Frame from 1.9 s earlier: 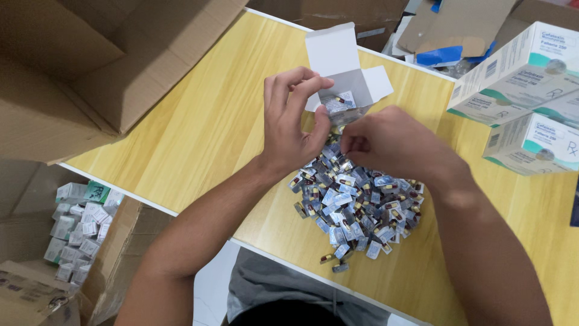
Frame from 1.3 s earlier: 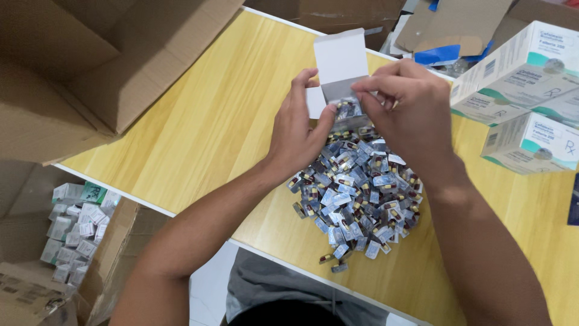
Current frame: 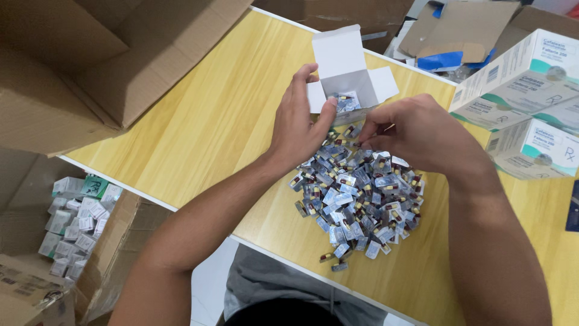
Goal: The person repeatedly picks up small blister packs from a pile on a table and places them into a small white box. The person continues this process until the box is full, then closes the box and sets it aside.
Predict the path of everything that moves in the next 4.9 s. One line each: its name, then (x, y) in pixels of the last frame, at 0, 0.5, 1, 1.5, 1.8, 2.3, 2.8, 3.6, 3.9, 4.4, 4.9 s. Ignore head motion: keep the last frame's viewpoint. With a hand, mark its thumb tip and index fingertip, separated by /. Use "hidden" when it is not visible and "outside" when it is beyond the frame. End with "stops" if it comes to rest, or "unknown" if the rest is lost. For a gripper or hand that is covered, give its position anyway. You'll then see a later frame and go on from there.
small white box: (347, 89) (348, 88) (354, 92) (349, 73) stops
capsule blister pack: (356, 144) (361, 148) (351, 100) (351, 100) (351, 100) hidden hidden hidden hidden hidden hidden
capsule blister pack: hidden hidden hidden hidden (373, 140) (354, 121) (352, 111) (348, 105) (352, 109) (340, 96) (349, 95)
left hand: (332, 100)/(311, 64) (332, 100)/(313, 64) (337, 105)/(320, 67) (343, 112)/(307, 56) (345, 121)/(319, 63) (363, 143)/(349, 102) (351, 125)/(349, 108) (345, 119)/(340, 94) (353, 124)/(346, 100) (340, 108)/(338, 93) (340, 109)/(339, 95)
right hand: (367, 147)/(364, 136) (365, 156)/(363, 140) (375, 83)/(374, 65) (379, 147)/(380, 124) (376, 150)/(368, 134) (373, 131)/(363, 115) (362, 118)/(353, 102) (360, 115)/(356, 96) (362, 116)/(361, 106) (352, 145)/(351, 137) (348, 144)/(348, 136)

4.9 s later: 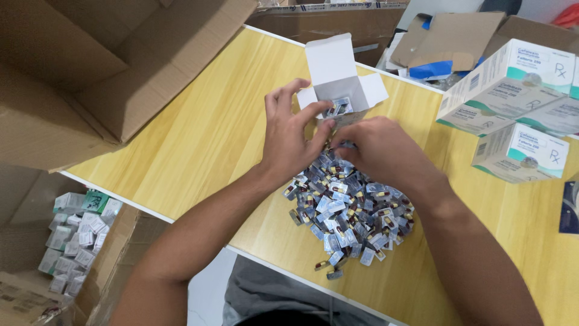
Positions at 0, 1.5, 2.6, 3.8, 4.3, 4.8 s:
handful of capsule blister packs: hidden hidden (354, 156) (345, 146) (337, 150) (304, 151)
capsule blister pack: hidden hidden hidden (357, 131) (342, 143) hidden
left hand: (329, 122)/(327, 109) (341, 134)/(337, 120) (340, 143)/(359, 149) (339, 149)/(354, 141) (332, 138)/(347, 140) (320, 120)/(308, 145)
right hand: (338, 154)/(338, 147) (351, 150)/(345, 138) (361, 149)/(356, 133) (361, 141)/(353, 121) (347, 153)/(335, 127) (334, 183)/(341, 158)

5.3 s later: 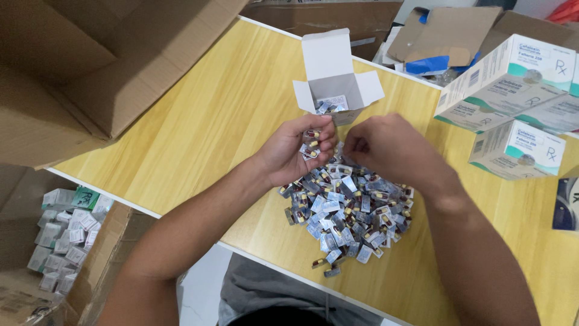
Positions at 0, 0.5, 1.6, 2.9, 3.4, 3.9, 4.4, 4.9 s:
small white box: (335, 85) (335, 85) (335, 85) (335, 85) (342, 99) (345, 94) stops
handful of capsule blister packs: (310, 145) (326, 152) (320, 146) (310, 132) (303, 122) (302, 123) (309, 132) (319, 131)
left hand: (326, 116)/(318, 137) (331, 122)/(354, 135) (327, 114)/(336, 142) (317, 104)/(325, 120) (319, 106)/(325, 116) (328, 113)/(315, 110) (333, 121)/(327, 118) (314, 104)/(324, 118)
right hand: (349, 156)/(347, 148) (345, 138)/(338, 125) (353, 174)/(341, 162) (339, 122)/(342, 108) (351, 105)/(353, 90) (351, 104)/(353, 91) (355, 95)/(362, 86) (321, 136)/(328, 123)

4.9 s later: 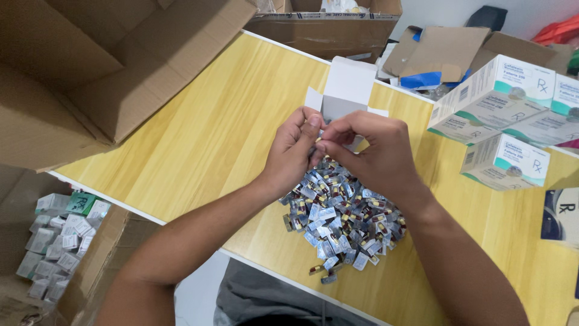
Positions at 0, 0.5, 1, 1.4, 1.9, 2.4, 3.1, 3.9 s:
handful of capsule blister packs: (318, 141) (320, 146) (319, 146) (317, 155) (311, 156) (313, 159) (310, 160) (335, 126)
left hand: (313, 116)/(323, 129) (317, 118)/(333, 134) (321, 123)/(335, 138) (321, 147)/(341, 132) (313, 116)/(338, 140) (304, 110)/(334, 145) (293, 107)/(334, 138) (326, 128)/(337, 143)
right hand: (321, 145)/(326, 133) (352, 116)/(356, 95) (348, 115)/(354, 111) (332, 145)/(332, 123) (347, 115)/(346, 96) (330, 136)/(336, 125) (330, 134)/(345, 117) (345, 127)/(350, 110)

